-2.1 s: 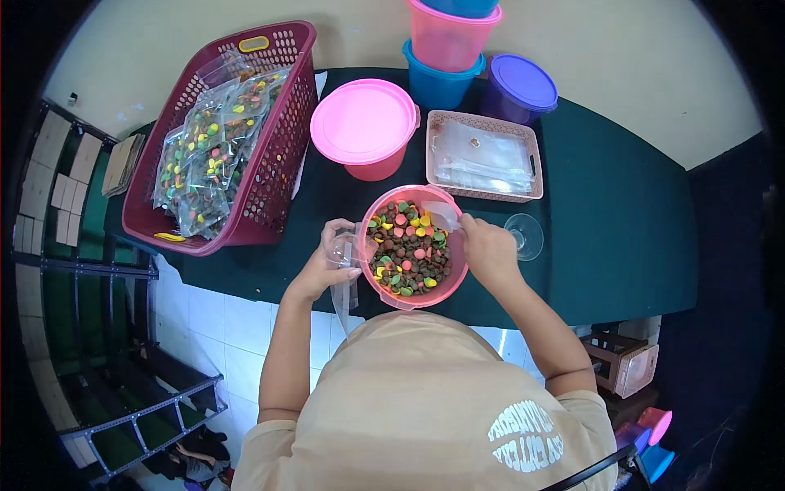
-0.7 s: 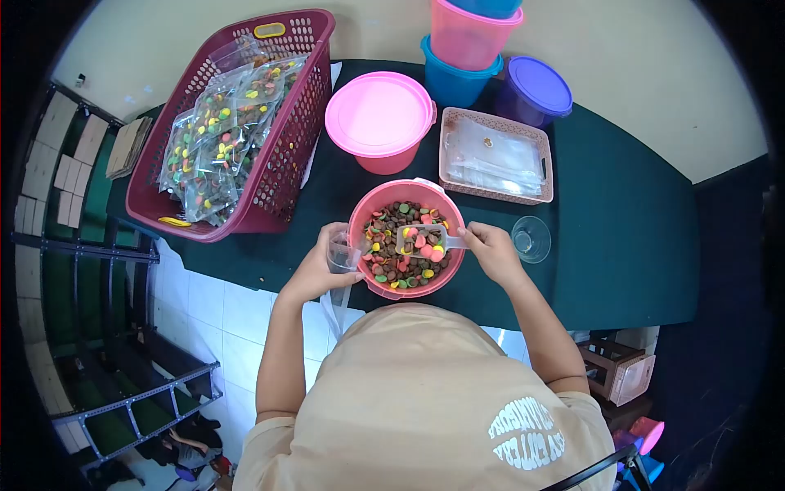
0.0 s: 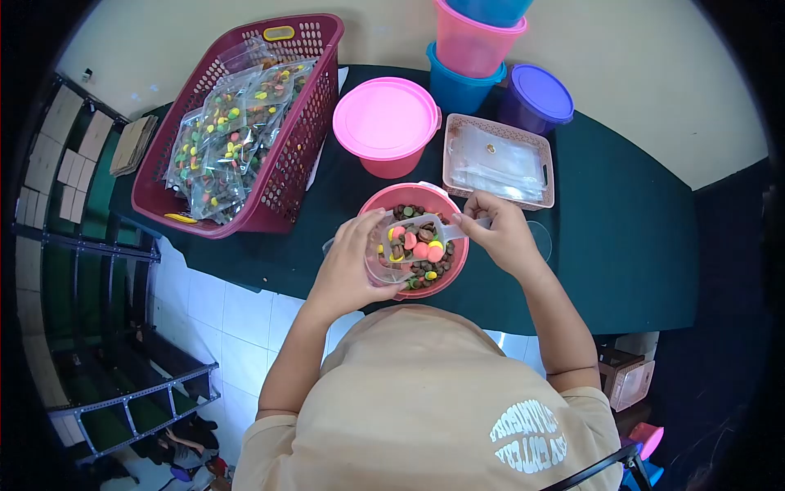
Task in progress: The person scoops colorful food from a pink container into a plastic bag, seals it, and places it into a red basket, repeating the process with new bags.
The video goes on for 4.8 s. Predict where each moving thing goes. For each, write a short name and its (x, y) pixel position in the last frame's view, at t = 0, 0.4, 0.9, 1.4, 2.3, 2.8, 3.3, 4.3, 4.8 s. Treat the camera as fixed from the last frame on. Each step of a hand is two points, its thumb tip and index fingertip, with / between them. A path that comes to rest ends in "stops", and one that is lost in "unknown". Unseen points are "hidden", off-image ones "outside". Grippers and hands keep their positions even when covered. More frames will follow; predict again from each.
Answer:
clear plastic scoop: (423, 237) (418, 230) (380, 228) (449, 222) (426, 238) (435, 246) (429, 273) (440, 238) (459, 234)
clear zip bag of colorful snacks: (381, 260) (390, 258) (371, 252) (317, 249) (360, 261) (370, 258) (370, 260) (341, 249) (383, 248)
pink tub of colorful snacks: (415, 241) (415, 241) (415, 241) (415, 241) (432, 241) (438, 239) (439, 240) (411, 236) (411, 236)
left hand: (399, 286)/(384, 214) (409, 279)/(394, 201) (403, 283)/(398, 189) (342, 256)/(327, 195) (378, 248)/(376, 211) (383, 227)/(382, 202) (384, 228)/(382, 202) (364, 252)/(342, 205) (392, 275)/(385, 209)
right hand: (457, 217)/(470, 223) (442, 214)/(463, 203) (404, 250)/(390, 236) (471, 223)/(474, 222) (456, 257)/(450, 249) (444, 276)/(448, 270) (428, 276)/(426, 280) (471, 240)/(466, 246) (509, 218)/(503, 232)

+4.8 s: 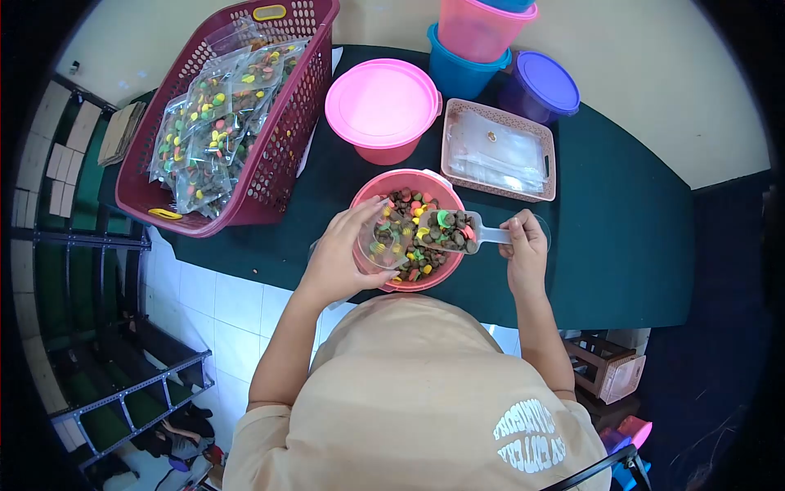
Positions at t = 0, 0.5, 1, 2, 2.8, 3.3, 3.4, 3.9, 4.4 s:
clear plastic scoop: (460, 232) (441, 234) (410, 237) (451, 180) (397, 245) (417, 232) (430, 223) (434, 238) (452, 245)
clear zip bag of colorful snacks: (379, 247) (385, 256) (365, 257) (319, 259) (331, 256) (322, 255) (327, 247) (370, 256) (384, 249)
left hand: (388, 275)/(381, 205) (397, 281)/(396, 210) (389, 287)/(415, 194) (293, 252)/(360, 178) (339, 226)/(339, 200) (346, 241)/(323, 195) (350, 253)/(322, 191) (390, 284)/(372, 194) (405, 271)/(388, 192)
right hand: (513, 218)/(507, 231) (492, 209)/(498, 214) (437, 221)/(452, 197) (539, 158)/(539, 143) (419, 265)/(426, 256) (464, 230)/(461, 231) (482, 219)/(477, 222) (470, 208)/(474, 201) (481, 224)/(479, 212)

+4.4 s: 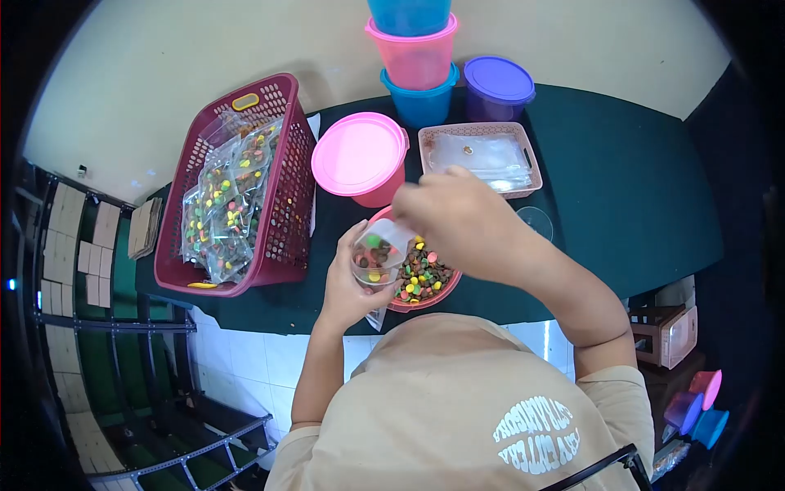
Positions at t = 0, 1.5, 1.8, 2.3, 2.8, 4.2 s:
clear plastic scoop: (386, 242) (528, 237) stops
clear zip bag of colorful snacks: (373, 270) (299, 297) (296, 292) (328, 275) (313, 290) (370, 270)
round pink lid: (358, 153) (354, 155) (383, 219) (413, 257) (405, 253) (372, 240)
left hand: (396, 284)/(364, 224) (312, 311)/(268, 273) (308, 303)/(268, 268) (345, 289)/(303, 245) (327, 302)/(283, 264) (329, 267)/(332, 261)
right hand: (415, 222)/(408, 213) (372, 193)/(366, 182) (415, 265)/(410, 258) (425, 319)/(424, 309) (384, 314)/(384, 302) (394, 258)/(401, 227)

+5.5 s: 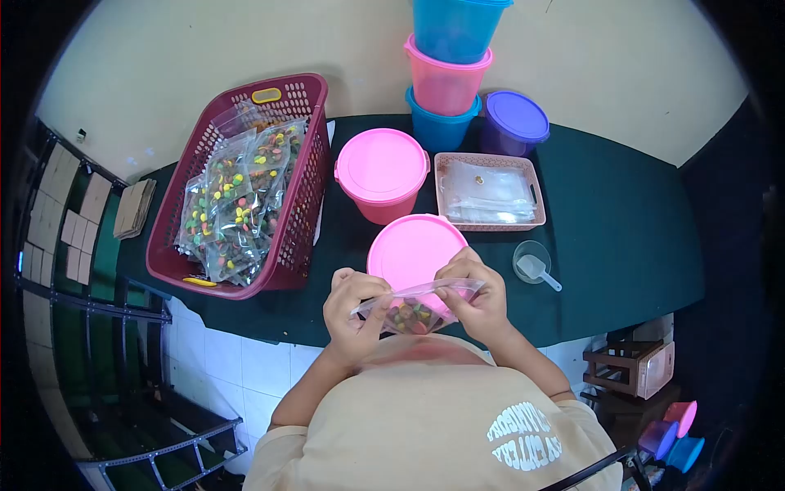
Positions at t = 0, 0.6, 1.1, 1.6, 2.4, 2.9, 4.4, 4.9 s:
clear zip bag of colorful snacks: (415, 307) (418, 315) (417, 311) (410, 303) (456, 223) (431, 280) (400, 307) (455, 218)
left hand: (392, 298)/(384, 296) (412, 305)/(402, 303) (411, 304)/(402, 301) (395, 297)/(382, 295) (415, 296)/(406, 255) (426, 291)/(425, 278) (357, 262)/(380, 270) (352, 243)/(388, 222)
right hand: (433, 295)/(437, 285) (421, 307)/(420, 296) (419, 301)/(421, 288) (438, 279)/(443, 272) (477, 261)/(487, 249) (440, 280)/(450, 254) (513, 337)/(494, 280) (479, 270)/(470, 254)

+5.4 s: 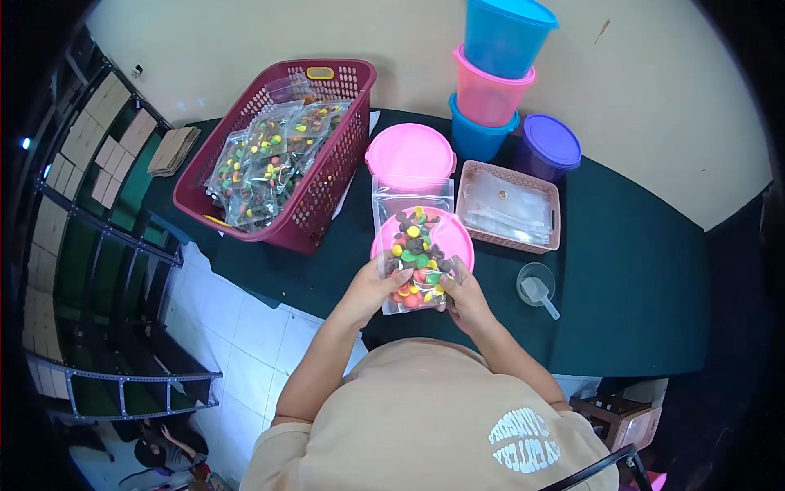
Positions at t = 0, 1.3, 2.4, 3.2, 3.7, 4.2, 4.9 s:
clear zip bag of colorful snacks: (415, 248) (303, 174) (268, 156) stops
left hand: (412, 271)/(412, 255) (241, 187)/(249, 164) (343, 270)/(352, 245) (489, 252)/(493, 231) (498, 237)/(500, 220) (490, 215)/(498, 205) (492, 212)/(503, 201)
right hand: (435, 275)/(427, 264) (262, 189)/(291, 166) (486, 272)/(491, 267) (497, 232)/(497, 212) (510, 220)/(505, 208) (511, 229)/(507, 220) (512, 242)/(508, 219)

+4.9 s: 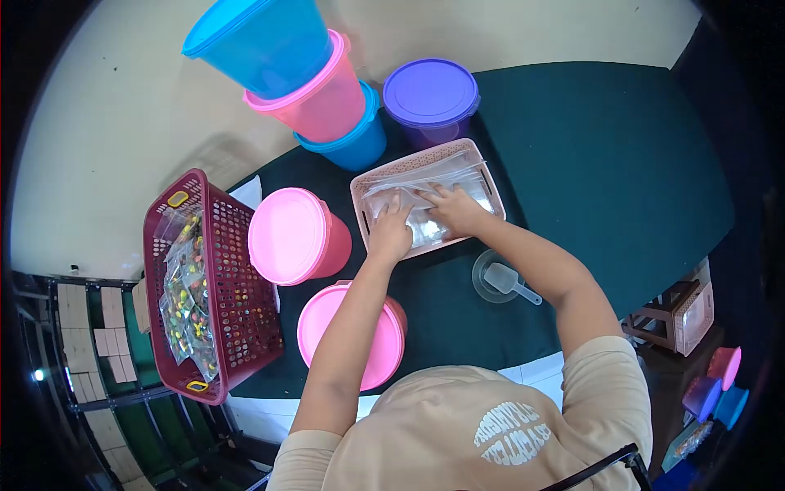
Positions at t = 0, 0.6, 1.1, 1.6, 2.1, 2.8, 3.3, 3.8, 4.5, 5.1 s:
round pink lid: (350, 336) (350, 336) (350, 336) (350, 336) (350, 336) (350, 336) (350, 336) (339, 349) (262, 287) (245, 273)
empty clear zip bag: (426, 200) (423, 201) (415, 322) (345, 407) (341, 414) (322, 402) (308, 417) (250, 446) (249, 425) (281, 392)
left hand: (403, 228)/(410, 205) (404, 218)/(407, 200) (362, 310)/(364, 283) (305, 391)/(292, 379) (327, 428)/(330, 418) (313, 415)/(304, 412) (364, 430)/(314, 431) (310, 444)/(227, 445) (290, 423)/(227, 419) (303, 401)/(275, 361)
right hand: (448, 240)/(431, 215) (445, 213)/(445, 210) (451, 293)/(443, 293) (377, 407)/(384, 406) (330, 427)/(343, 424) (367, 405)/(354, 391) (349, 413)/(330, 398) (384, 393)/(372, 385) (313, 310)/(307, 306) (418, 270)/(423, 246)

